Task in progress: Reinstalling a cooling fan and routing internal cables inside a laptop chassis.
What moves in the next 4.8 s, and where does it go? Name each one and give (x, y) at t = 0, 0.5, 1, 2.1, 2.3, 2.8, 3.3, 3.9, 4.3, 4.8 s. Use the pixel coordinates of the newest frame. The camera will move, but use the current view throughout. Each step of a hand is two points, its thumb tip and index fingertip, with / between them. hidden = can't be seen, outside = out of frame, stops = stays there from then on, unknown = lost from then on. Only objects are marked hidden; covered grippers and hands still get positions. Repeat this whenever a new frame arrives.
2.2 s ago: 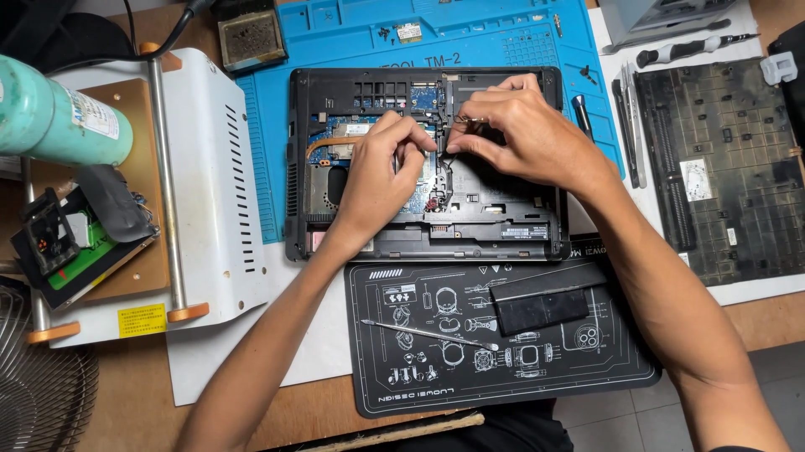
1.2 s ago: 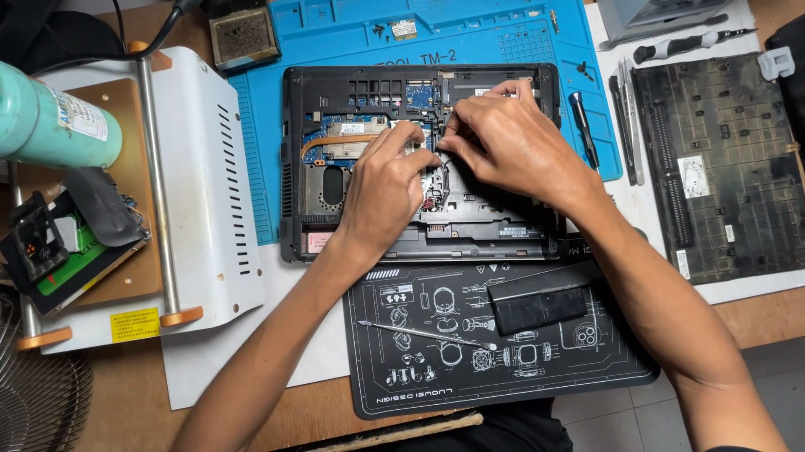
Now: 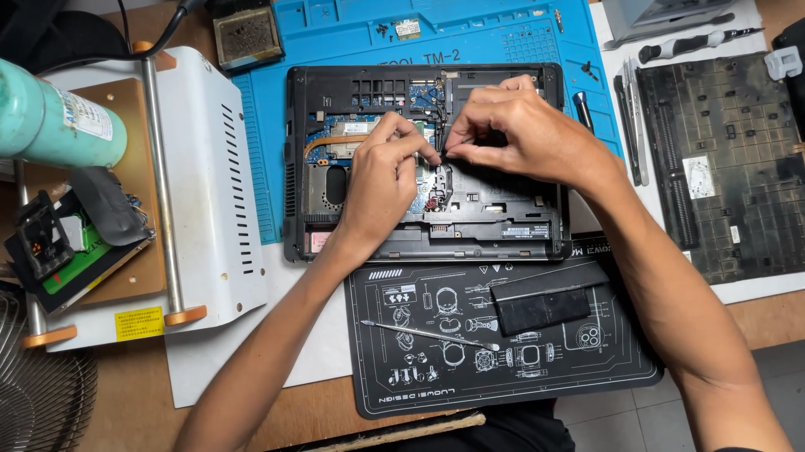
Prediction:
thin black laptop cable: (444, 156) (443, 158) (446, 157) (448, 156) (446, 157) (443, 156) (443, 135) (445, 133) (444, 133) (438, 125)
left hand: (402, 157)/(437, 162) (402, 166)/(441, 165) (418, 167)/(428, 179) (402, 169)/(440, 165) (402, 167)/(441, 163) (397, 170)/(440, 164) (395, 160)/(431, 166) (403, 172)/(436, 162) stops
right hand: (452, 161)/(457, 150) (450, 160)/(458, 155) (450, 159)/(458, 154) (453, 153)/(466, 153) (452, 157)/(464, 155) (441, 146)/(462, 139) (457, 123)/(453, 103) (463, 132)/(459, 109) (448, 121)/(477, 122) (434, 114)/(451, 119)

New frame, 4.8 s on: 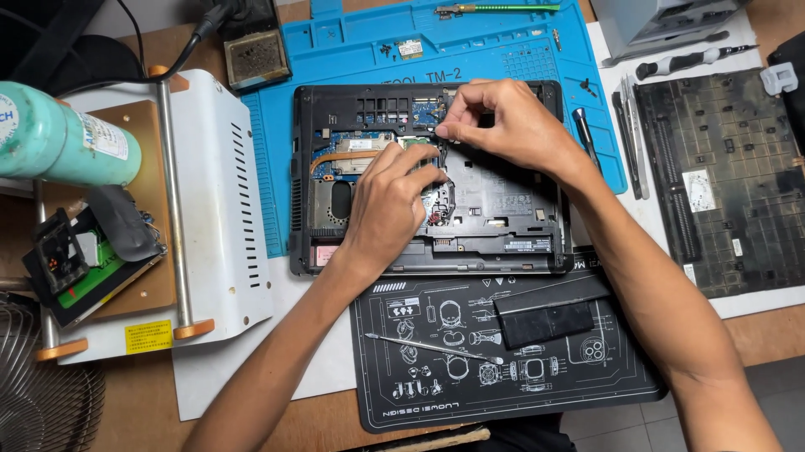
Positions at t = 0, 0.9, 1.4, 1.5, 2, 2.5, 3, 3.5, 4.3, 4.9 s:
thin black laptop cable: (440, 142) (439, 143) (445, 140) (443, 141) (442, 139) (449, 142) (446, 144) (440, 144) (442, 124) (437, 123)
left hand: (401, 185)/(438, 178) (412, 182)/(440, 177) (412, 181)/(440, 187) (413, 181)/(441, 187) (404, 188)/(435, 183) (406, 180)/(440, 180) (400, 184)/(439, 164) (400, 184)/(440, 156) (413, 147)/(417, 127) (432, 123)/(427, 126)
right hand: (436, 131)/(453, 136) (427, 134)/(448, 137) (447, 144)/(452, 136) (447, 146)/(450, 137) (443, 140)/(448, 134) (457, 143)/(459, 139) (462, 143)/(467, 145) (444, 145)/(455, 138) (444, 106)/(445, 102) (438, 115)/(443, 116)

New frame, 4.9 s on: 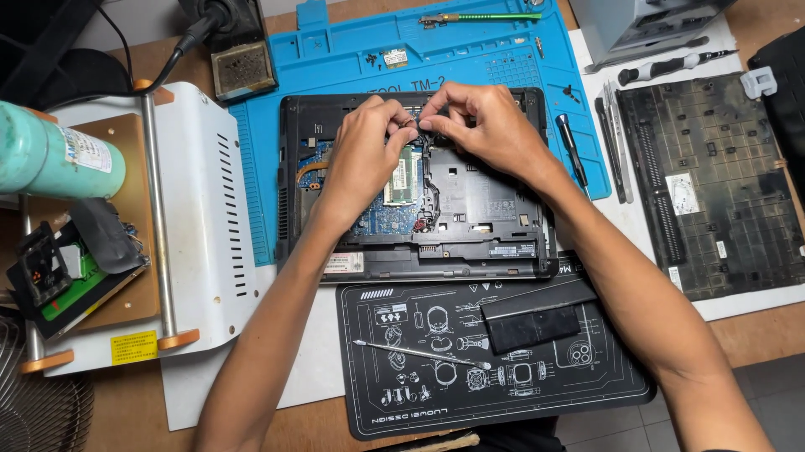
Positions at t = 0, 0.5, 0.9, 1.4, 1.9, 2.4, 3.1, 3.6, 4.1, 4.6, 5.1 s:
left hand: (415, 129)/(410, 133) (418, 128)/(412, 132) (420, 130)/(410, 137) (412, 132)/(407, 140) (419, 133)/(412, 134) (411, 129)/(412, 135) (411, 131)/(409, 136) (410, 128)/(405, 137) (398, 136)/(401, 140) (398, 143)/(403, 146) (396, 145)/(401, 148)
right hand: (420, 122)/(425, 123) (426, 133)/(427, 128) (427, 136)/(427, 129) (430, 137)/(428, 133) (431, 133)/(426, 131) (436, 145)/(426, 127) (434, 143)/(427, 127) (434, 139)/(430, 123) (474, 138)/(425, 124) (430, 132)/(432, 134) (431, 136)/(433, 136)

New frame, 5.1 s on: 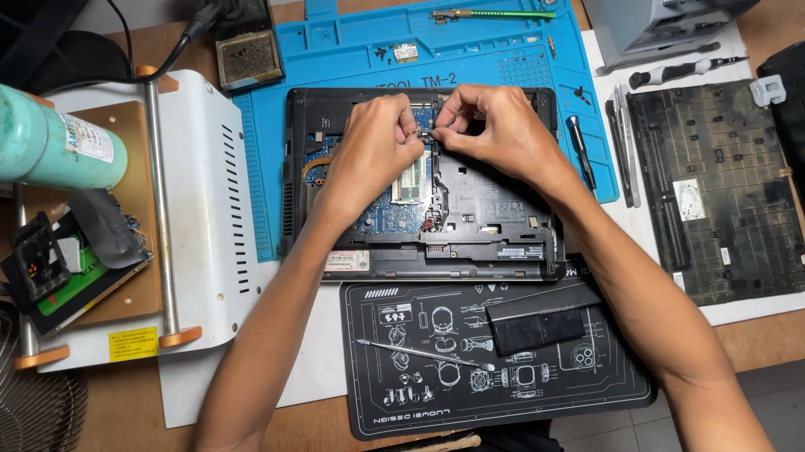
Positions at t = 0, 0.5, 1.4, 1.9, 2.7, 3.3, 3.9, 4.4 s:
left hand: (404, 141)/(409, 145) (402, 143)/(408, 147) (425, 126)/(422, 115) (433, 132)/(429, 131) (432, 127)/(430, 128) (423, 125)/(428, 131) (419, 132)/(426, 137) (417, 116)/(420, 127)
right hand: (440, 134)/(443, 134) (433, 141)/(441, 135) (444, 139)/(440, 130) (444, 137)/(443, 125) (456, 130)/(446, 140) (445, 134)/(429, 135) (465, 130)/(452, 109) (437, 124)/(445, 118)

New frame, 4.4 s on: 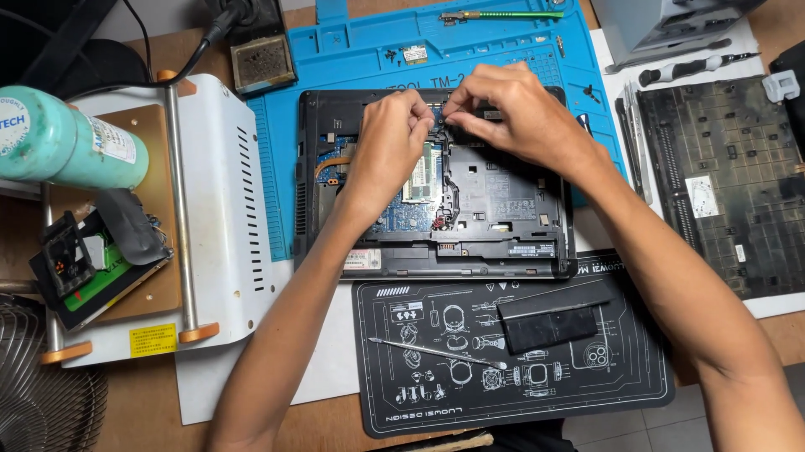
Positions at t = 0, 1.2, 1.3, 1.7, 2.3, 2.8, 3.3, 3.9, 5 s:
left hand: (429, 117)/(431, 128) (418, 127)/(424, 132) (414, 128)/(424, 136) (409, 130)/(419, 147) (408, 130)/(419, 144) (410, 131)/(422, 145) (415, 136)/(423, 149) (423, 148)/(428, 129) (427, 137)/(430, 131)
right hand: (448, 124)/(456, 118) (441, 124)/(443, 125) (441, 121)/(441, 129) (446, 121)/(443, 128) (439, 123)/(442, 118) (440, 119)/(441, 119) (436, 117)/(441, 121) (441, 118)/(440, 125) (443, 105)/(452, 109)

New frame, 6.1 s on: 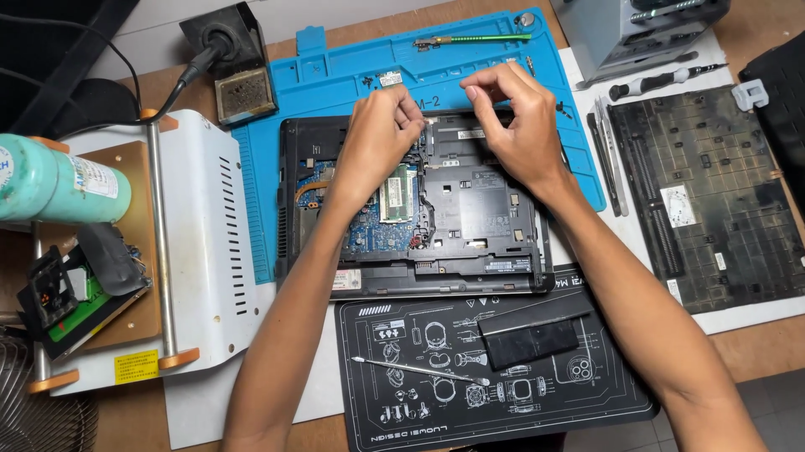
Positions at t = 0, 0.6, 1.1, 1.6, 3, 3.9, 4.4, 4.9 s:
thin black laptop cable: (424, 131) (423, 131) (423, 133) (423, 134) (425, 137) (407, 138) (410, 139) (415, 140)
left hand: (418, 122)/(419, 128) (408, 124)/(410, 139) (407, 127)/(410, 141) (407, 129)/(411, 140) (408, 125)/(411, 142) (398, 162)/(395, 155) (388, 161)/(401, 151) (394, 165)/(407, 149)
right hand: (472, 87)/(465, 91) (474, 89)/(464, 95) (465, 95)/(462, 95) (461, 96)/(462, 95) (457, 99)/(459, 96) (438, 138)/(412, 124) (432, 136)/(417, 127) (432, 133)/(424, 134)

